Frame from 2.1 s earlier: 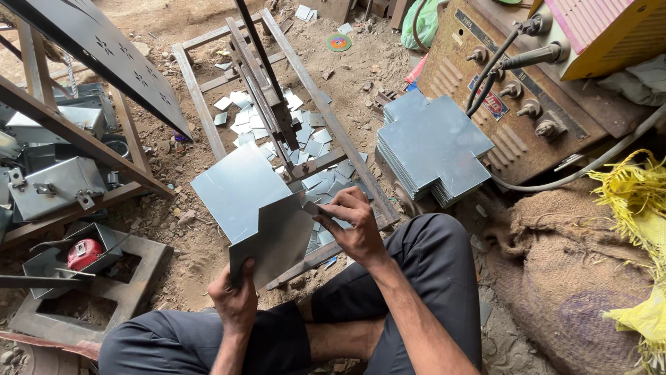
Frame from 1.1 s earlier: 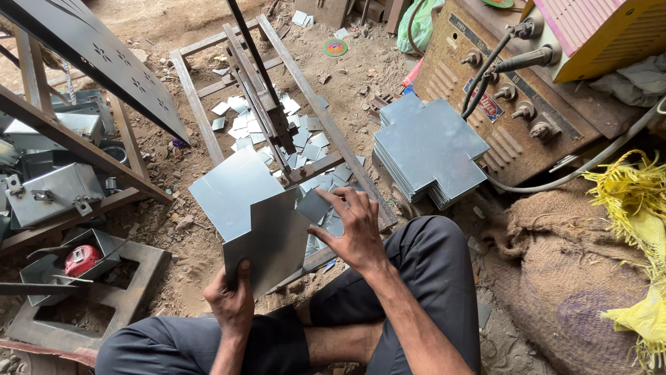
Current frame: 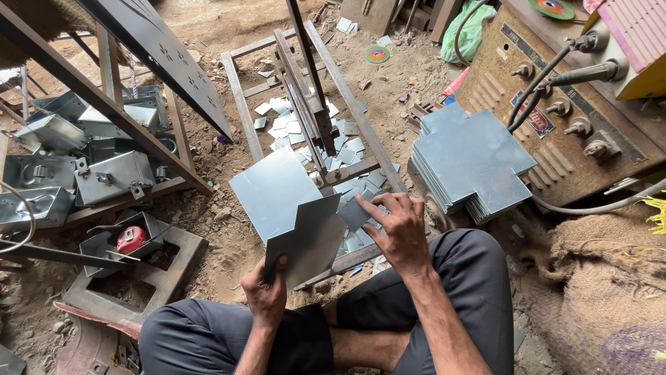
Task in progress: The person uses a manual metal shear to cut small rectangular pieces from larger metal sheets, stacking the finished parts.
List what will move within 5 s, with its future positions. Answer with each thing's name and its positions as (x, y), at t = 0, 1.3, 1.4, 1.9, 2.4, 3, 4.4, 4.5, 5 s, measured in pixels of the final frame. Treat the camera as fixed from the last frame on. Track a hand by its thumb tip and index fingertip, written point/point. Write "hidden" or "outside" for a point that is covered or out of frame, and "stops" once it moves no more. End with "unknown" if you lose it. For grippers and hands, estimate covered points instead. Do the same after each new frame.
notched metal sheet: (307, 237) (306, 242) (306, 242) (310, 243) (311, 242) (310, 240) (317, 257) stops
small square metal offcut: (355, 214) (356, 221) (356, 220) (358, 216) (358, 216) (378, 205) hidden hidden hidden
left hand: (284, 257)/(285, 260) (283, 260)/(285, 265) (282, 260)/(284, 266) (286, 262)/(287, 264) (286, 261)/(287, 265) (284, 260)/(286, 264) (305, 266)/(298, 262) stops
right hand: (361, 229)/(357, 198) (358, 232)/(366, 208) (357, 231)/(366, 209) (356, 218)/(370, 219) (360, 214)/(371, 222) (382, 203)/(381, 211) (349, 244)/(341, 215) (350, 243)/(341, 217) (350, 241)/(347, 212)

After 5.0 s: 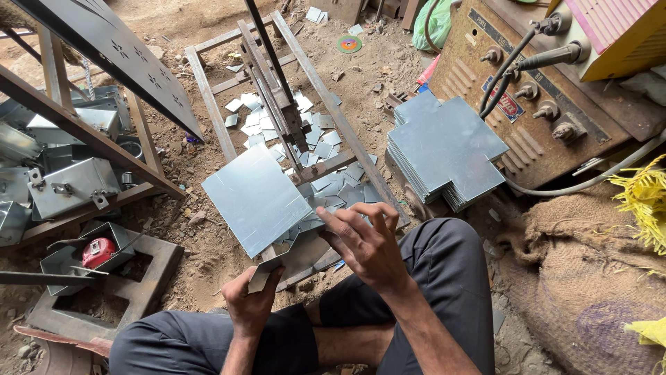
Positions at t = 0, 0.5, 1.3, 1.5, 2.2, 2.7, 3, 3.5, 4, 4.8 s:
notched metal sheet: (293, 255) (291, 258) (286, 255) (285, 258) (284, 253) (284, 251) (286, 253) (276, 259) (285, 254) (325, 219)
left hand: (280, 269)/(272, 265) (280, 270)/(273, 268) (264, 258)/(244, 245) (268, 258)/(248, 245) (267, 253)/(237, 245) (268, 252)/(236, 243) (267, 253)/(237, 244) (271, 256)/(239, 241) (283, 261)/(234, 235) (262, 248)/(246, 237)
right hand: (325, 241)/(319, 213) (326, 241)/(306, 224) (323, 260)/(307, 233) (322, 262)/(312, 245) (296, 269)/(297, 230) (390, 192)/(359, 167) (332, 220)/(311, 228) (293, 269)/(295, 255) (302, 261)/(302, 254) (373, 192)/(365, 198)

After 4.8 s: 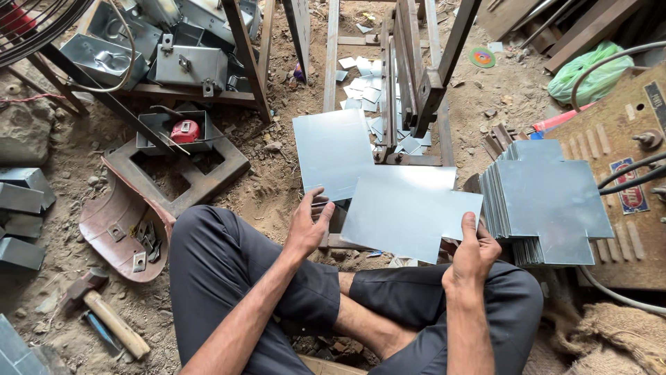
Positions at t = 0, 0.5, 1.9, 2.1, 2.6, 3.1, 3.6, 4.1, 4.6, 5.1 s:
notched metal sheet: (406, 211) (388, 193) (379, 192) (375, 195) (371, 199) (368, 210) (356, 219) (353, 215) (360, 215) (399, 183)
left hand: (332, 205)/(320, 187) (325, 201)/(328, 192) (324, 207)/(316, 188) (324, 203)/(313, 193) (306, 194)/(308, 203) (310, 195)/(310, 202) (308, 198)/(311, 211) (306, 196)/(304, 202) (310, 193)/(309, 196) (299, 192)/(311, 198)
right hand: (470, 213)/(456, 214) (456, 218)/(445, 215) (439, 215)/(431, 218) (433, 216)/(425, 218) (428, 216)/(419, 219) (429, 219)/(420, 225) (416, 217)/(406, 227) (409, 213)/(403, 216) (423, 210)/(414, 214) (439, 223)/(435, 217)

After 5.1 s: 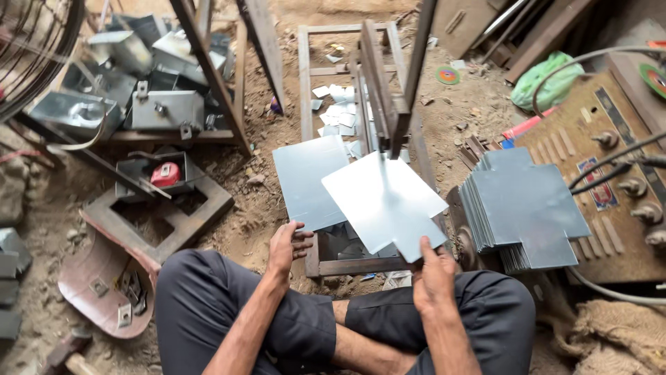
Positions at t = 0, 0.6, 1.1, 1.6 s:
notched metal sheet: (385, 203) (385, 192) (380, 192) (360, 192)
left hand: (290, 222)/(302, 226) (346, 208)/(356, 210) (350, 204)/(351, 205) (348, 203)/(328, 199)
right hand: (427, 238)/(423, 233) (403, 236)/(404, 227) (397, 238)/(393, 229) (439, 231)/(431, 227)

